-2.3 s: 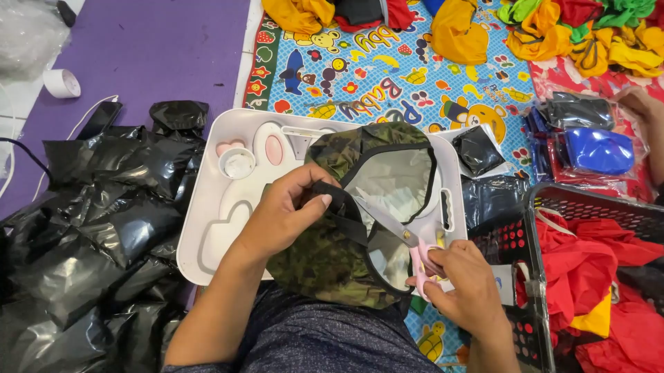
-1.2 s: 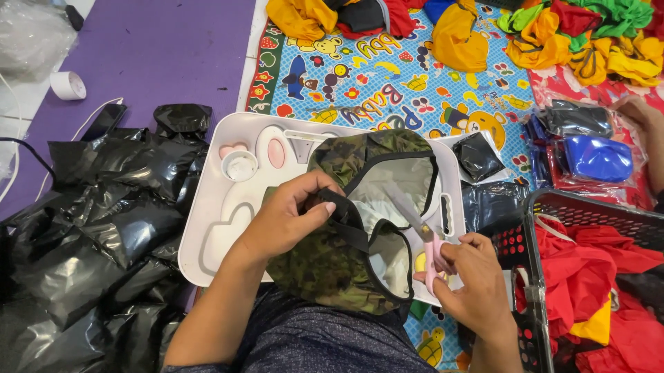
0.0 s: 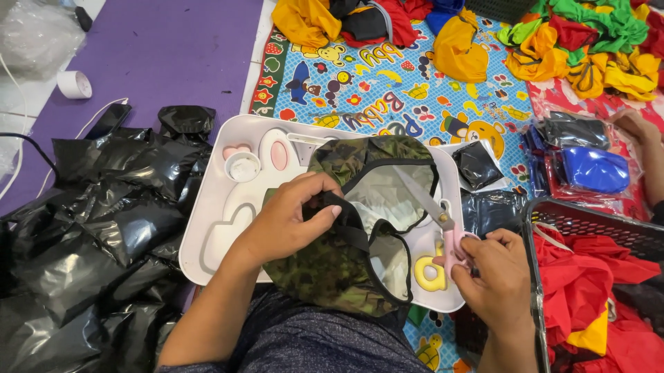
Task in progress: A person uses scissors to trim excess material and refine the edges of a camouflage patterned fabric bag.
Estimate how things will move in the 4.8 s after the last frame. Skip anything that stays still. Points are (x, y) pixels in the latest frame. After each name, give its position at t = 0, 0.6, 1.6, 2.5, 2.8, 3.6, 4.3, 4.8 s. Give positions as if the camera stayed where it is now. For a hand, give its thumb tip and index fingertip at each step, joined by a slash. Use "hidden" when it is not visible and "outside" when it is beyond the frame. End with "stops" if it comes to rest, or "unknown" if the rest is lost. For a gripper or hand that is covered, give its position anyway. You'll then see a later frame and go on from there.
pink-handled scissors: (444, 220) (499, 240) (561, 256) stops
camouflage fabric bag: (353, 224) (330, 200) (351, 204) (398, 184) (377, 190) (371, 212) (373, 217) (366, 214)
left hand: (334, 213)/(336, 203) (285, 192)/(273, 184) (352, 217)/(370, 205) (338, 207)/(357, 195) (322, 182)/(347, 183) (331, 228)/(342, 212) (333, 224)/(340, 215) (317, 200)/(319, 206)
right hand: (453, 261)/(460, 245) (471, 272)/(480, 271) (439, 246)/(459, 228) (421, 188)/(421, 184) (391, 205)/(401, 200) (382, 219)/(390, 210) (374, 225)/(367, 208) (361, 231)/(369, 209)

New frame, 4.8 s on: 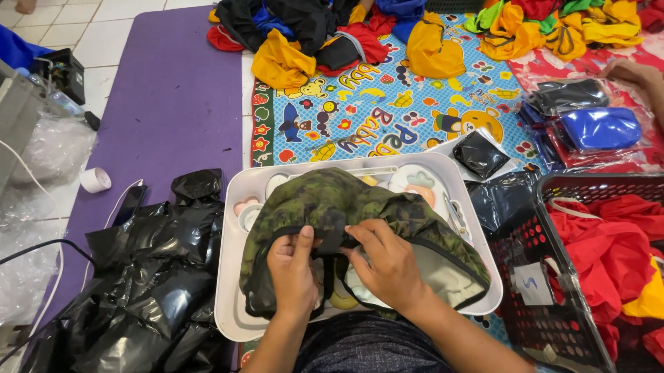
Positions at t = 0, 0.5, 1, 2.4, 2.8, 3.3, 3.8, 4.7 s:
left hand: (305, 232)/(310, 237) (310, 227)/(307, 218) (328, 235)/(333, 231) (342, 243)/(344, 233) (343, 243)/(344, 235) (334, 242)/(336, 228) (307, 232)/(315, 215) (339, 250)/(337, 232)
right hand: (351, 250)/(350, 229) (354, 243)/(357, 238) (359, 244)/(363, 229) (366, 238)/(373, 235) (356, 256)/(365, 239) (361, 251)/(361, 236) (361, 252)/(360, 244) (371, 255)/(377, 243)

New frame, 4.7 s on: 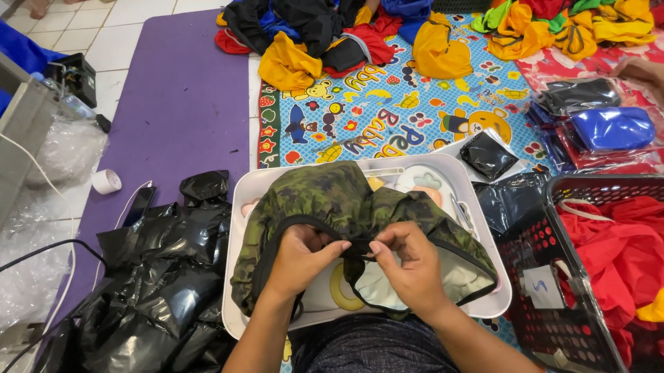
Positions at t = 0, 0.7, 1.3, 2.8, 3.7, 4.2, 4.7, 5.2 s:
left hand: (344, 247)/(342, 230) (334, 242)/(329, 216) (332, 243)/(324, 225) (280, 213)/(307, 209) (278, 217)/(315, 216) (281, 225)/(305, 211) (269, 228)/(292, 215) (273, 232)/(298, 218)
right hand: (376, 251)/(382, 239) (364, 250)/(368, 237) (387, 234)/(392, 231) (398, 209)/(406, 202) (396, 209)/(389, 192) (391, 220)/(400, 209) (397, 222)/(408, 216) (384, 229)/(393, 222)

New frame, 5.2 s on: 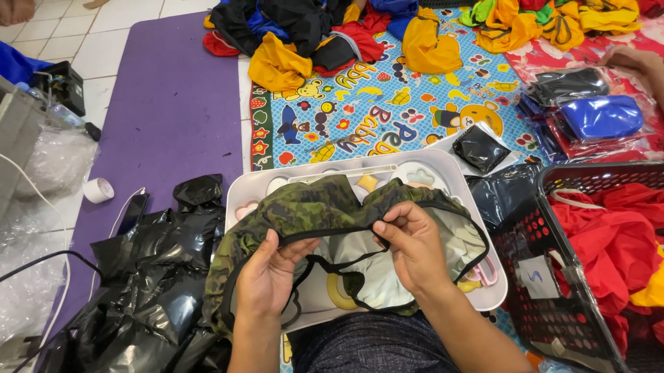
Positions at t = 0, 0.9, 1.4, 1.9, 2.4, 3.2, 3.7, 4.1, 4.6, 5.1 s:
camouflage fabric bag: (342, 233) (345, 243) (347, 245) (347, 246) (348, 237) (345, 240) (344, 242) (346, 241) (332, 227) (340, 237)
left hand: (269, 234)/(294, 220) (327, 245)/(332, 236) (322, 236)/(323, 229) (331, 240)/(323, 224) (293, 224)/(285, 208) (284, 219)/(297, 239) (309, 225)/(321, 251) (290, 227)/(307, 218) (227, 230)/(262, 214) (271, 234)/(295, 219)
right hand: (381, 227)/(390, 220) (348, 246)/(355, 237) (356, 244)/(362, 238) (362, 232)/(355, 213) (378, 224)/(384, 222) (384, 222)/(383, 216) (341, 240)/(352, 214) (380, 226)/(378, 212) (395, 216)/(395, 208) (389, 222)/(387, 210)

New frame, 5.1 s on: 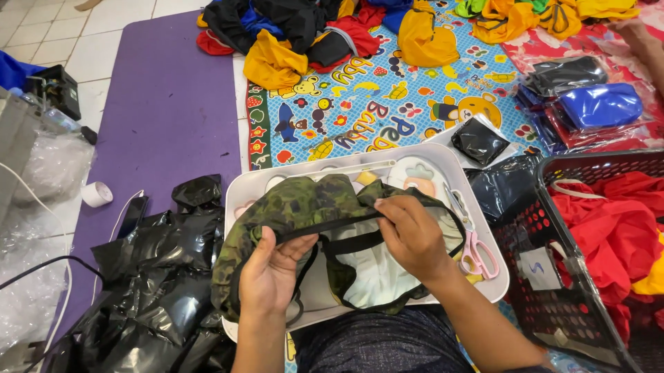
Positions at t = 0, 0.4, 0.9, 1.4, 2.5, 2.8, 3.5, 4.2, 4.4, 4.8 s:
left hand: (264, 232)/(289, 216) (276, 229)/(301, 217) (286, 224)/(324, 216) (259, 223)/(312, 218) (289, 232)/(324, 214) (292, 229)/(330, 216) (319, 242)/(348, 219) (295, 217)/(327, 205) (282, 216)/(316, 210) (291, 216)/(325, 209)
right hand: (382, 217)/(380, 205) (385, 215)/(388, 214) (361, 221)/(360, 212) (392, 202)/(394, 207) (346, 236)/(339, 230) (347, 231)/(343, 226) (351, 225)/(352, 217) (367, 197)/(366, 205) (375, 193)/(375, 202) (358, 202)/(358, 209)

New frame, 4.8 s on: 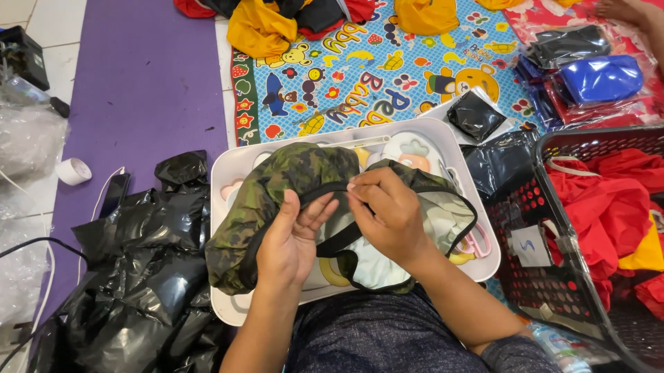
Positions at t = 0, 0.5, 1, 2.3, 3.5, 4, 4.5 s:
pink-handled scissors: (470, 219) (470, 219) (470, 219) (405, 240) (353, 255) (366, 250) (347, 258)
left hand: (279, 198)/(316, 191) (263, 195)/(294, 190) (289, 192)/(303, 182) (273, 188)/(290, 172) (276, 191)/(296, 185) (276, 190)/(296, 182) (273, 194)/(297, 179)
right hand: (351, 184)/(351, 192) (401, 203)/(405, 195) (471, 249)/(480, 240) (398, 270)/(413, 249) (378, 266)/(385, 249) (386, 266)/(392, 247) (373, 269)/(384, 250)

